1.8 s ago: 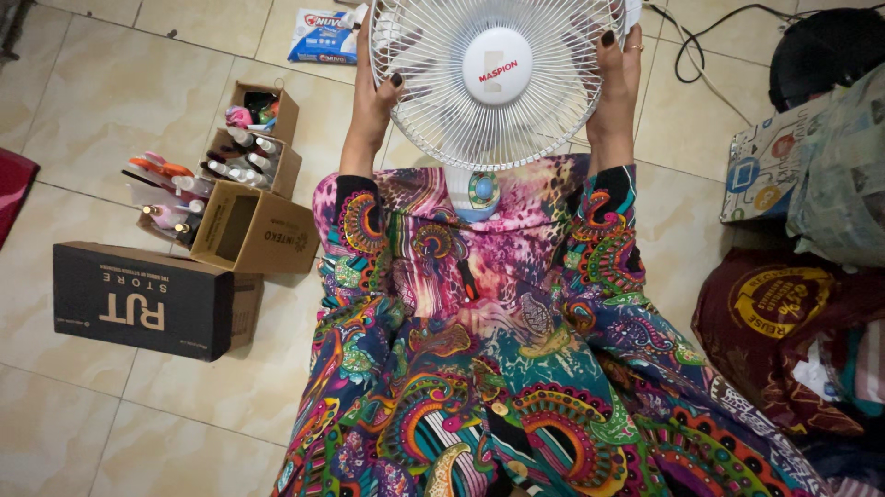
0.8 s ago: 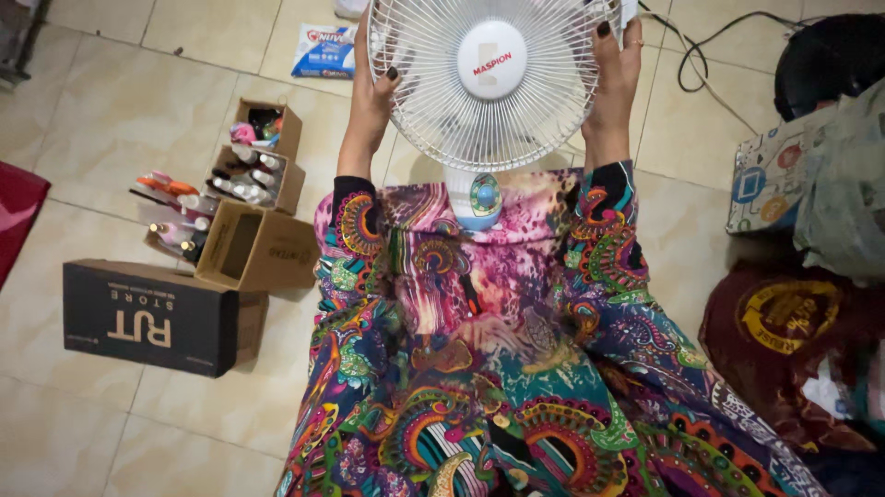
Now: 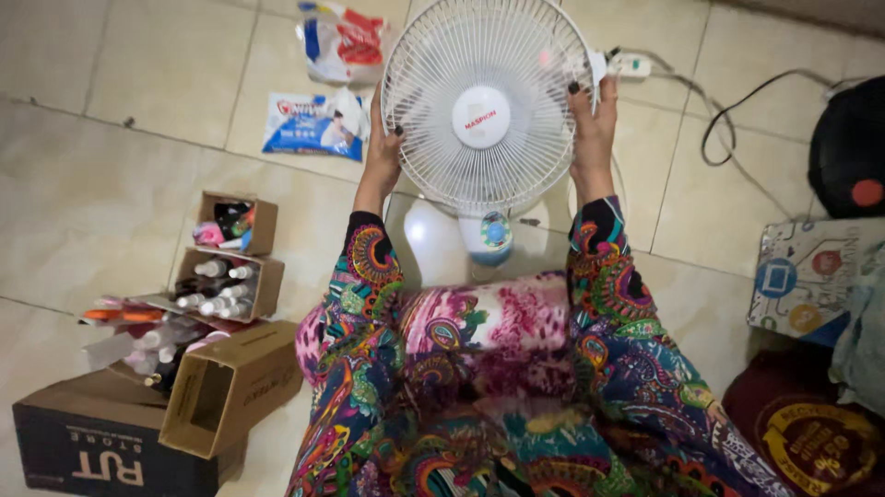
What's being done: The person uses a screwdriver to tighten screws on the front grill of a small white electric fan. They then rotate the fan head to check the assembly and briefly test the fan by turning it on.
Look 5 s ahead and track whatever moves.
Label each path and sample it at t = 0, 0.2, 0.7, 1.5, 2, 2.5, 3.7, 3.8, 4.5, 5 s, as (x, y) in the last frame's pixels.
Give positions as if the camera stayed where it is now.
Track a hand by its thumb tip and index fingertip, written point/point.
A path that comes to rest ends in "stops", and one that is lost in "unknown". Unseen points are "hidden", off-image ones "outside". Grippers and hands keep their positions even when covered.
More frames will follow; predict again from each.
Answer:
small white electric fan: (481, 124) (475, 125) (469, 114) (466, 85) (460, 79) (459, 90) (510, 105) (510, 107) (522, 136) (541, 183)
white power cord with plug: (618, 179) (618, 179) (618, 179) (608, 101) (608, 100) (607, 100) (668, 263) stops
left hand: (399, 128)/(380, 82) (401, 138)/(382, 92) (399, 133)/(383, 94) (402, 142)/(383, 109) (405, 140)/(386, 109) (407, 144)/(387, 114) (466, 175)/(440, 145) (464, 176)/(440, 149) (494, 213)/(480, 209) (509, 266)/(494, 265)
right hand: (576, 90)/(591, 63) (568, 90)/(585, 65) (567, 75)/(579, 58) (555, 23)/(568, 24) (573, 17)/(574, 32) (582, 132)/(597, 135) (586, 115)/(623, 61) (582, 108)/(609, 63) (557, 116)/(571, 79) (563, 271)/(563, 270)

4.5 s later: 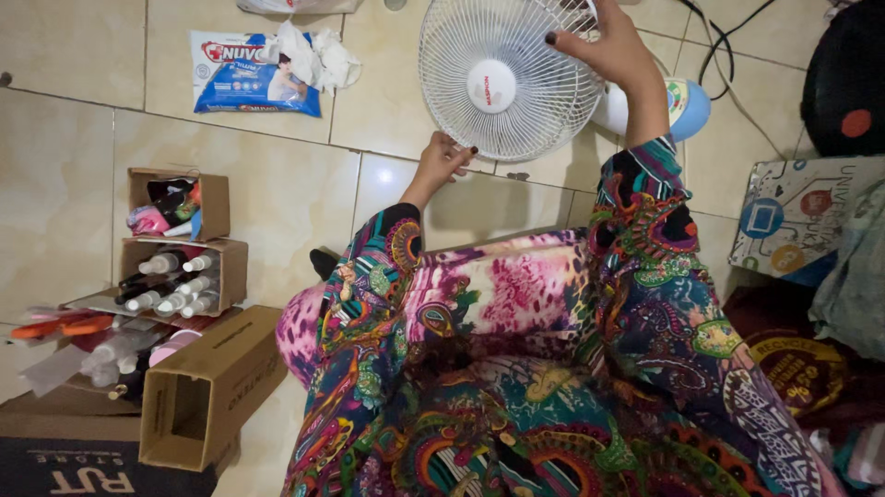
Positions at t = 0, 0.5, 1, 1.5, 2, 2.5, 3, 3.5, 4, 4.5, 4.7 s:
small white electric fan: (523, 83) (508, 148) stops
black and orange screwdriver: hidden hidden (474, 317) (531, 311) (514, 246) (554, 269) (519, 275) (503, 286) (482, 292) (480, 309) (480, 307)
small white plastic piece: hidden hidden hidden hidden hidden hidden (456, 364) (450, 380) (424, 351) (423, 332) (424, 328)
left hand: (473, 148)/(457, 142) (489, 206)/(472, 203) (478, 213)/(469, 211) (387, 243)/(395, 228) (468, 349)/(463, 341) (477, 342)/(475, 338) (453, 367)/(440, 349) (451, 376)/(430, 378) (427, 359)/(414, 345) (421, 337)/(418, 326) (420, 331)/(421, 320)
right hand: (553, 38)/outside (549, 221)/(548, 220) (474, 334)/(463, 306) (536, 310)/(502, 278) (517, 257)/(496, 208) (555, 280)/(539, 235) (523, 289)/(503, 245) (506, 298)/(486, 254) (484, 305)/(462, 263) (481, 321)/(458, 282) (481, 319)/(458, 281)

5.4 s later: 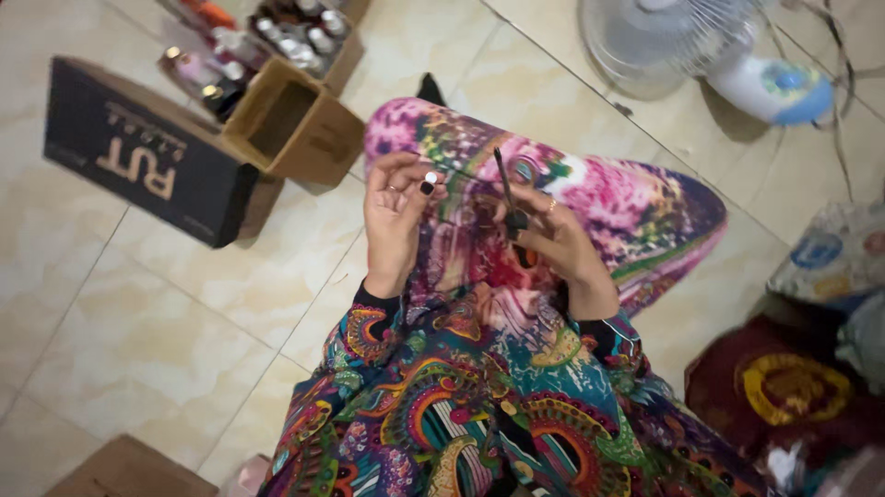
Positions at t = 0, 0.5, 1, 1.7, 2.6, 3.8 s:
black and orange screwdriver: (514, 217) (410, 175) (342, 103) hidden hidden hidden
small white plastic piece: (430, 178) (261, 160) hidden hidden hidden hidden
black RJT Store shoebox: (152, 155) (152, 155) (152, 155) (152, 155) (130, 216) (118, 145)
left hand: (427, 185)/(418, 164) (267, 166)/(259, 159) (282, 148)/(275, 143) (357, 188)/(275, 164) (238, 253)/(179, 287) outside
right hand: (517, 237)/(507, 188) (417, 198)/(390, 152) (351, 114)/(337, 93) (336, 106)/(315, 100) (173, 165)/(158, 153) outside

